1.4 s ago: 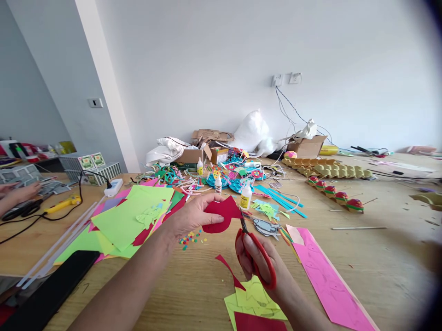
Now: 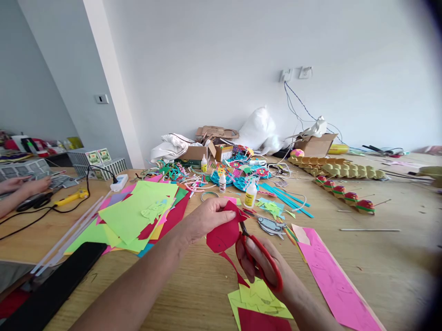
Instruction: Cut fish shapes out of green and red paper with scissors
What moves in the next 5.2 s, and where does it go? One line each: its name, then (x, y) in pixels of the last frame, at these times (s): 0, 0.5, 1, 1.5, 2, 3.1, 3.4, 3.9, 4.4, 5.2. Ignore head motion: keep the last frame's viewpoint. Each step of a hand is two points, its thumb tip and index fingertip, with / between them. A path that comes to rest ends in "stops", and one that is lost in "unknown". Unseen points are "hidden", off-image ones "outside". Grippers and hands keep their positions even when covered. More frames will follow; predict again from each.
red-handled scissors: (251, 246) (251, 244) (251, 244) (250, 244) (269, 223) (281, 226) (256, 245) stops
red paper fish cutout: (225, 229) (223, 229) (223, 230) (224, 232) (216, 227) (234, 206) (223, 196) stops
left hand: (241, 214)/(243, 217) (241, 216)/(242, 218) (242, 218)/(246, 219) (241, 218)/(245, 220) (231, 220)/(232, 219) (245, 215)/(240, 219) (236, 207)/(233, 210) (236, 208)/(238, 211) (237, 210)/(237, 215) (236, 211)/(236, 215)
right hand: (242, 236)/(243, 262) (243, 236)/(243, 263) (245, 237)/(243, 264) (242, 237)/(245, 266) (256, 222)/(255, 234) (260, 225)/(262, 230) (244, 241)/(250, 262) (239, 242)/(247, 261) stops

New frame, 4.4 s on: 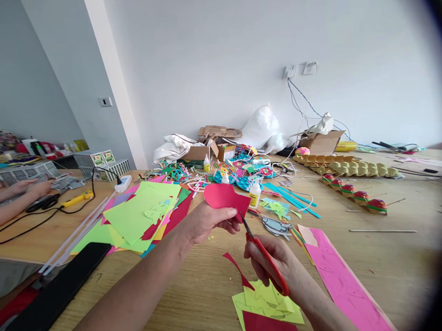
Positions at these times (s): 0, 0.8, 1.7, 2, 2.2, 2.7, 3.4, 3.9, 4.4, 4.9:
red-handled scissors: (259, 246) (257, 246) (283, 225) (269, 234) (264, 231) (265, 237) (266, 240) (261, 243) stops
red paper fish cutout: (227, 199) (226, 198) (245, 215) (233, 235) (229, 241) (221, 216) (224, 217) (226, 221) (236, 230) (237, 234)
left hand: (240, 210)/(241, 216) (240, 211)/(239, 216) (255, 225)/(255, 221) (234, 220)/(242, 214) (239, 237)/(243, 241) (231, 206)/(231, 206) (235, 209)/(235, 208) (239, 210)/(240, 212) (247, 217)/(251, 216) (245, 216)/(249, 222)
right hand: (241, 242)/(250, 263) (242, 241)/(249, 263) (258, 228)/(264, 227) (251, 243)/(253, 236) (246, 240)/(249, 235) (252, 232)/(255, 254) (254, 235)/(254, 256) (249, 239)/(254, 260) (250, 239)/(257, 261) (251, 240)/(257, 266)

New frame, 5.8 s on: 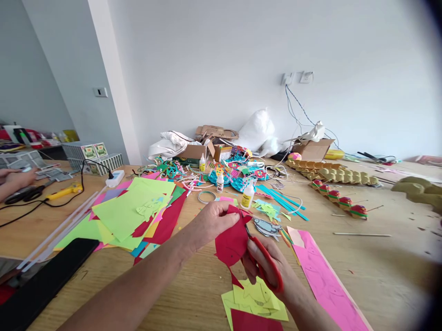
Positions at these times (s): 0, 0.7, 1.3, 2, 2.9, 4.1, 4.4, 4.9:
red-handled scissors: (256, 246) (256, 245) (256, 245) (256, 245) (254, 245) (249, 248) (248, 249) (244, 252)
red paper fish cutout: (232, 236) (231, 236) (231, 236) (230, 237) (227, 237) (220, 240) (217, 241) (209, 243)
left hand: (241, 216)/(244, 223) (240, 216)/(243, 223) (242, 216)/(241, 224) (242, 218)/(243, 223) (242, 220)/(241, 227) (235, 226)/(236, 231) (232, 227)/(232, 231) (226, 233)/(222, 236)
right hand: (244, 238)/(247, 265) (243, 239)/(244, 263) (242, 239)/(244, 264) (241, 239)/(245, 263) (241, 240)/(245, 265) (236, 242)/(242, 264) (234, 244)/(242, 265) (230, 250)/(242, 271)

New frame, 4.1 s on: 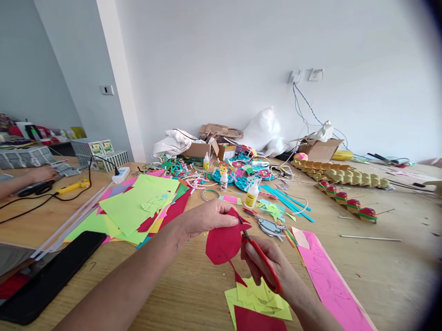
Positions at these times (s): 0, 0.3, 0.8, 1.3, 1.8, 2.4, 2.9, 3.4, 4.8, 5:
red-handled scissors: (254, 246) (253, 247) (249, 250) (249, 251) (250, 249) (265, 236) (253, 242) (250, 247) (252, 250) (252, 250)
red paper fish cutout: (225, 237) (222, 238) (214, 240) (213, 242) (213, 237) (244, 202) (229, 199) (225, 192) (226, 198) (225, 199)
left hand: (241, 224)/(241, 229) (237, 225)/(237, 229) (231, 230)/(228, 234) (230, 235)/(229, 237) (230, 233)/(230, 233) (248, 210)/(245, 210) (243, 207)/(238, 207) (235, 207)/(237, 207) (231, 217)/(237, 219) (233, 218)/(237, 220)
right hand: (241, 240)/(247, 262) (239, 242)/(246, 263) (235, 248)/(246, 268) (236, 250)/(247, 273) (235, 248)/(245, 268) (257, 224)/(254, 246) (245, 231)/(241, 250) (240, 237)/(239, 260) (240, 242)/(245, 268) (239, 243)/(245, 268)

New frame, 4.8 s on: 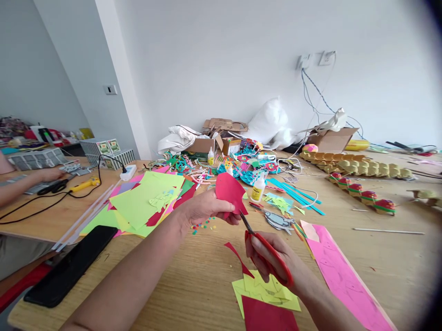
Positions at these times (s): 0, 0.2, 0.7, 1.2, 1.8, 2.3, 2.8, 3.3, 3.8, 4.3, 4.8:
red paper fish cutout: (231, 192) (230, 192) (231, 193) (230, 193) (234, 192) (236, 194) (236, 195) (237, 195) (238, 195) stops

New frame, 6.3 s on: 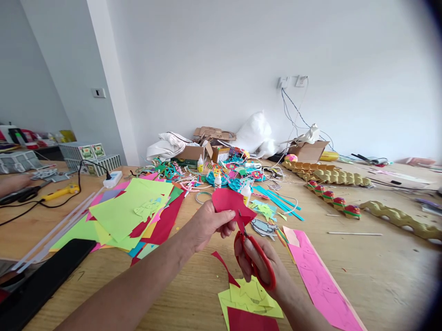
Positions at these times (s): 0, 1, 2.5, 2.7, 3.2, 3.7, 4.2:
left hand: (238, 213)/(235, 220) (236, 214)/(231, 221) (236, 215)/(232, 225) (234, 213)/(231, 226) (233, 215)/(228, 224) (233, 215)/(227, 225) (232, 213)/(227, 220)

